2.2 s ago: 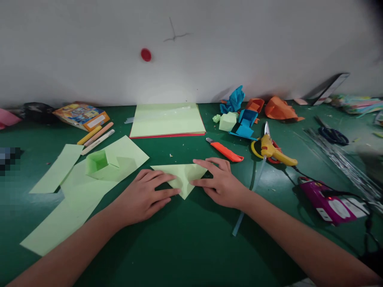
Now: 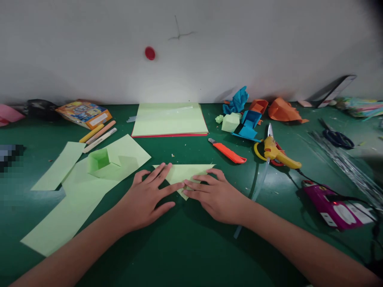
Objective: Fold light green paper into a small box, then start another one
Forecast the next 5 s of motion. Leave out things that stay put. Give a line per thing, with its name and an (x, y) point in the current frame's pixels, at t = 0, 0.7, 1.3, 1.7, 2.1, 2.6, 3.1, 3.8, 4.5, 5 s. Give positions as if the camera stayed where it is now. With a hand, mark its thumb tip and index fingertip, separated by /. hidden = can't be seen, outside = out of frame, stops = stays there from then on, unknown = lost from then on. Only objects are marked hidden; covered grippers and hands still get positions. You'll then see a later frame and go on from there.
left hand: (172, 201)/(183, 184) (163, 186)/(160, 166) (172, 196)/(178, 177) (172, 208)/(182, 183) stops
right hand: (199, 200)/(184, 194) (199, 199)/(184, 194) (198, 196)/(184, 195) (189, 178)/(181, 172) (186, 174)/(180, 167) (217, 168)/(209, 167) (222, 163)/(220, 171) (219, 167)/(207, 159) (200, 198)/(189, 194) (201, 196)/(190, 193)

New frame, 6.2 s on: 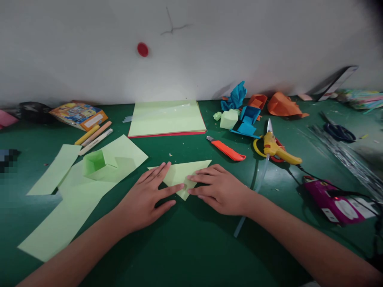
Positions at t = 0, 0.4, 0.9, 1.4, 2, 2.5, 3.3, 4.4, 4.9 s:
light green square of folding paper: (183, 176) (182, 176) (181, 177) (183, 176) (183, 175) (183, 175) (182, 177) (165, 163) (165, 165)
left hand: (172, 199)/(185, 186) (172, 201)/(185, 185) (172, 208)/(183, 185) (173, 207)/(185, 186) (174, 207)/(184, 185) (173, 206)/(183, 186) (170, 203)/(183, 186) (154, 175)/(155, 156) (153, 183)/(163, 167)
right hand: (198, 195)/(188, 193) (195, 192)/(189, 194) (179, 176)/(179, 162) (215, 158)/(215, 167) (223, 157)/(221, 166) (221, 160)/(211, 158) (220, 164)/(219, 167) (288, 215)/(285, 219) (189, 181)/(176, 171)

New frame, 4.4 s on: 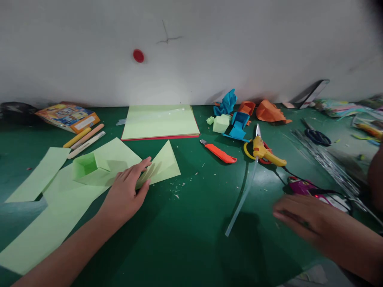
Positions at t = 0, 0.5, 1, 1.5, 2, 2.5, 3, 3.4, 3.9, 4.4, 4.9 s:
light green square of folding paper: (160, 167) (160, 168) (169, 179) (178, 185) (182, 193) (183, 196) (185, 205) (180, 209) (180, 209) (180, 199) (176, 190)
left hand: (150, 179)/(151, 159) (148, 187)/(158, 170) (147, 185)/(154, 182) (154, 219)/(171, 199) (157, 191)/(162, 203) (152, 184)/(156, 182) (166, 215)/(177, 213) (164, 201)/(171, 182) (162, 221)/(180, 211) (167, 213)/(178, 198) (163, 204)/(172, 185)
right hand: (277, 214)/(275, 219) (185, 184)/(171, 174) (194, 188)/(187, 191) (197, 188)/(196, 190) (202, 190)/(197, 183) (195, 178)/(202, 180) (211, 192)/(187, 190) (199, 213)/(182, 195) (200, 202)/(181, 197) (193, 201)/(181, 193) (193, 200)/(182, 194)

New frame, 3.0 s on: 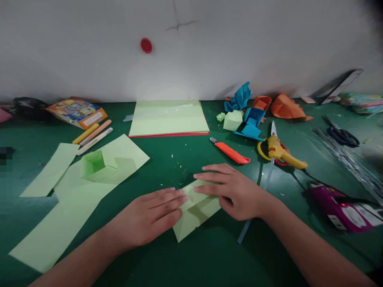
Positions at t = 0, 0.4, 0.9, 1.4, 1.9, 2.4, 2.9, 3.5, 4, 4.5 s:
light green square of folding paper: (195, 207) (189, 210) (189, 211) (188, 199) (184, 190) stops
left hand: (175, 217)/(186, 216) (172, 202)/(179, 181) (170, 223)/(189, 213) (175, 214)/(187, 198) (171, 204)/(180, 185) (170, 200)/(177, 187) (166, 199)/(177, 189) (161, 193)/(174, 183) (161, 192)/(171, 181) (161, 192)/(173, 187)
right hand: (222, 194)/(197, 191) (209, 215)/(191, 196) (209, 204)/(190, 198) (203, 202)/(190, 194) (202, 201)/(190, 194) (203, 197)/(192, 191) (208, 201)/(195, 197) (208, 205)/(194, 200) stops

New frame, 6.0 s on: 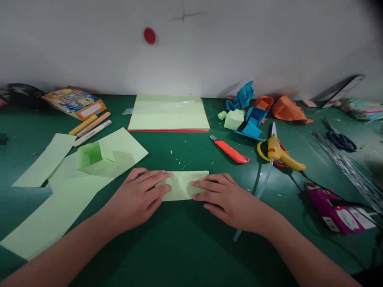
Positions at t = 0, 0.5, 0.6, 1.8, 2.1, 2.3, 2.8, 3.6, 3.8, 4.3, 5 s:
light green square of folding paper: (182, 186) (181, 185) (181, 186) (181, 186) (179, 186) (179, 187) (180, 186) (183, 185) (184, 185) (184, 182) (171, 166)
left hand: (160, 191)/(170, 191) (158, 192)/(168, 191) (159, 191)/(169, 190) (154, 193)/(174, 189) (153, 192)/(173, 188) (151, 193)/(173, 192) (152, 192)/(174, 192) (157, 197)/(174, 188) (161, 195)/(176, 182) (153, 184)/(158, 182) (144, 173)/(152, 161)
right hand: (207, 205)/(193, 201) (207, 205)/(192, 201) (207, 205)/(193, 201) (193, 211)/(187, 194) (176, 215)/(175, 181) (167, 201)/(174, 171) (191, 185)/(189, 171) (215, 181)/(208, 171) (214, 179)/(208, 171) (204, 182)/(211, 154) (195, 195)/(182, 181)

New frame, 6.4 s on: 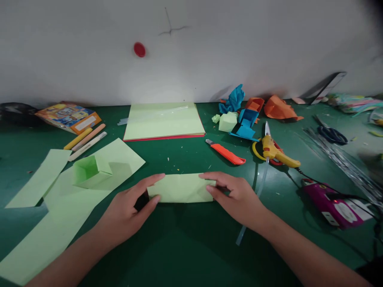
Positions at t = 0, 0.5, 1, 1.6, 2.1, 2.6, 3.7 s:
left hand: (157, 197)/(160, 176) (172, 221)/(186, 205) (171, 219)/(185, 197) (170, 220)/(185, 199) (173, 236)/(185, 198) (173, 232)/(186, 198) (173, 229)/(188, 203)
right hand: (210, 187)/(198, 179) (208, 184)/(199, 164) (196, 199)/(188, 185) (197, 197)/(186, 187) (197, 196)/(186, 186) (195, 204)/(186, 199) (208, 201)/(206, 206)

